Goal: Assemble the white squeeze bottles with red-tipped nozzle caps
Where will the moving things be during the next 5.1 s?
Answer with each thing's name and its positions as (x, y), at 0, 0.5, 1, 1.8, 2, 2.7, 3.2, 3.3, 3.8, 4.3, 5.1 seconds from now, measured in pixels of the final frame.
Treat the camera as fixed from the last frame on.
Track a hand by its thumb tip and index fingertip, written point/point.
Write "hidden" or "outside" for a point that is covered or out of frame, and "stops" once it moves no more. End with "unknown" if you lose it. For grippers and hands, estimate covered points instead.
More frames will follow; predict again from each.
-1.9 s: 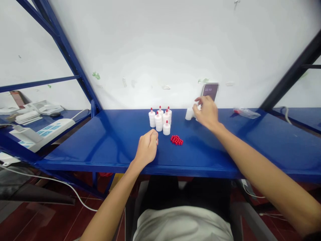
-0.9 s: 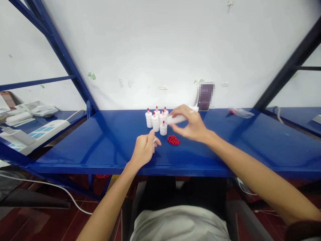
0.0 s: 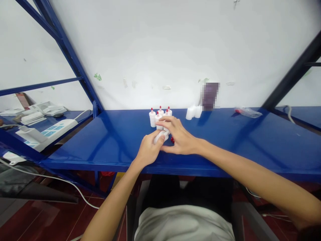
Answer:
stack of white nozzle caps: (160, 137) (159, 137) (162, 138) (162, 138) (161, 137) (155, 139) stops
stack of red-tipped white nozzle caps: (167, 127) (167, 127) (163, 124) (160, 125) stops
left hand: (164, 134)/(166, 139) (162, 134)/(164, 135) (166, 136)/(167, 135) (166, 136)/(168, 136) (165, 136)/(166, 137) (160, 135)/(159, 145) (162, 136)/(158, 147) (159, 132)/(159, 145) (151, 128)/(155, 140) (152, 128)/(156, 142) (150, 130)/(156, 140)
right hand: (162, 143)/(157, 126) (182, 132)/(172, 132) (173, 130)/(165, 131) (178, 136)/(172, 137) (177, 135)/(174, 136) (165, 136)/(162, 137) (162, 139)/(158, 140) (165, 132)/(162, 133) (166, 116)/(161, 118) (155, 132)/(154, 128) (157, 124)/(158, 120)

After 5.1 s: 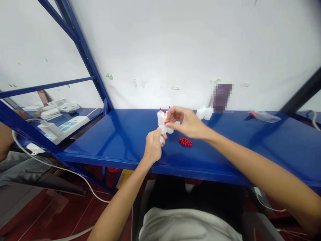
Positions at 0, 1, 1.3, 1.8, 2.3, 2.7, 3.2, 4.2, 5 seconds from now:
stack of white nozzle caps: (162, 139) (166, 140) (166, 140) (167, 140) (167, 139) (162, 140) (162, 141) (169, 141) (170, 140)
white nozzle cap with red tip: hidden hidden hidden hidden hidden (166, 137) (166, 137) (178, 129) (178, 129)
left hand: (159, 130)/(165, 141) (164, 134)/(167, 146) (164, 131)/(167, 146) (165, 131)/(167, 145) (165, 130)/(167, 145) (171, 134)/(166, 147) (167, 135)/(166, 148) (168, 136)/(170, 146) (168, 136)/(170, 146)
right hand: (167, 124)/(169, 120) (173, 114)/(169, 115) (172, 115)/(169, 115) (171, 114)/(168, 115) (176, 113)/(175, 113) (169, 137)/(168, 134) (169, 139)/(167, 134) (182, 133)/(187, 136) (182, 141)/(182, 144)

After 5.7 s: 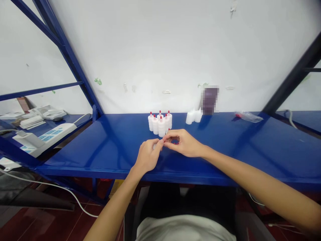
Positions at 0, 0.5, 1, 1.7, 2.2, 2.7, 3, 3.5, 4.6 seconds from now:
left hand: (163, 140)/(160, 153) (165, 146)/(160, 156) (164, 144)/(164, 155) (160, 138)/(163, 145) (158, 138)/(158, 146) (158, 146)/(158, 141) (159, 144)/(158, 139) (160, 145)/(159, 147) (161, 147)/(160, 145)
right hand: (164, 145)/(162, 146) (167, 152)/(162, 150) (163, 150)/(162, 149) (172, 128)/(170, 130) (165, 142)/(163, 140) (162, 152)/(158, 144) (162, 150)/(160, 140) (172, 125)/(169, 124) (161, 156)/(150, 149)

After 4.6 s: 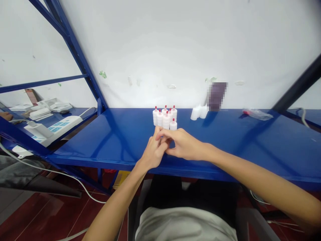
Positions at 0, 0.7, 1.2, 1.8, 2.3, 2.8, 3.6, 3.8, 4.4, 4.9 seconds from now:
left hand: (166, 141)/(165, 139) (163, 134)/(163, 143) (166, 141)/(164, 152) (160, 133)/(164, 142) (160, 132)/(166, 141) (141, 127)/(149, 130) (145, 126)/(155, 129) (146, 125)/(157, 129) (152, 142)/(145, 145) (143, 160)/(138, 154)
right hand: (166, 149)/(155, 142) (176, 111)/(177, 112) (177, 118)/(177, 119) (184, 137)/(182, 139) (176, 144)/(173, 143) (158, 143)/(157, 143) (158, 154)/(149, 147) (158, 151)/(152, 148) (179, 113)/(173, 109) (181, 113)/(175, 110)

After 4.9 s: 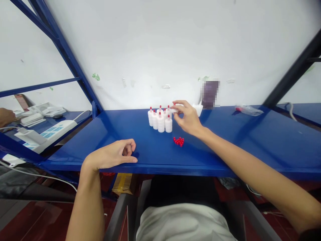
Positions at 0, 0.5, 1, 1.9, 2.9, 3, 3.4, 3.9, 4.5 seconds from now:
stack of white nozzle caps: (191, 112) (191, 112) (184, 117) (172, 128) (160, 140) (160, 137) stops
left hand: (139, 161)/(134, 155) (157, 135)/(147, 143) (156, 141)/(148, 146) (158, 135)/(158, 138) (162, 136)/(165, 137) stops
right hand: (175, 113)/(169, 110) (169, 119)/(164, 110) (186, 107)/(186, 98) (169, 129)/(174, 121) (178, 134)/(173, 137) (179, 136)/(171, 137) (178, 146)/(171, 141) (178, 140)/(175, 142) (177, 139)/(173, 138)

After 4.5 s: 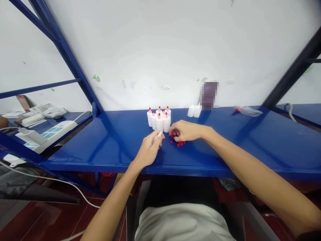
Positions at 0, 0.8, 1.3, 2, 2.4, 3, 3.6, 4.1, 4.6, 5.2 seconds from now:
white nozzle cap with red tip: hidden hidden hidden hidden (158, 137) (162, 133) (174, 126) stops
left hand: (161, 137)/(164, 140) (157, 136)/(161, 142) (160, 137)/(157, 148) (159, 133)/(158, 145) (157, 134)/(159, 143) (166, 137)/(162, 135) (164, 136)/(161, 131) (161, 137)/(163, 141) (161, 136)/(160, 148) (159, 139)/(163, 138)
right hand: (176, 140)/(172, 138) (162, 133)/(160, 132) (163, 142)/(158, 141) (181, 132)/(179, 134) (176, 130)/(174, 131) (166, 130)/(164, 129) (176, 122)/(174, 123) (171, 120)/(167, 120) (161, 140)/(159, 141) (157, 144)/(155, 144)

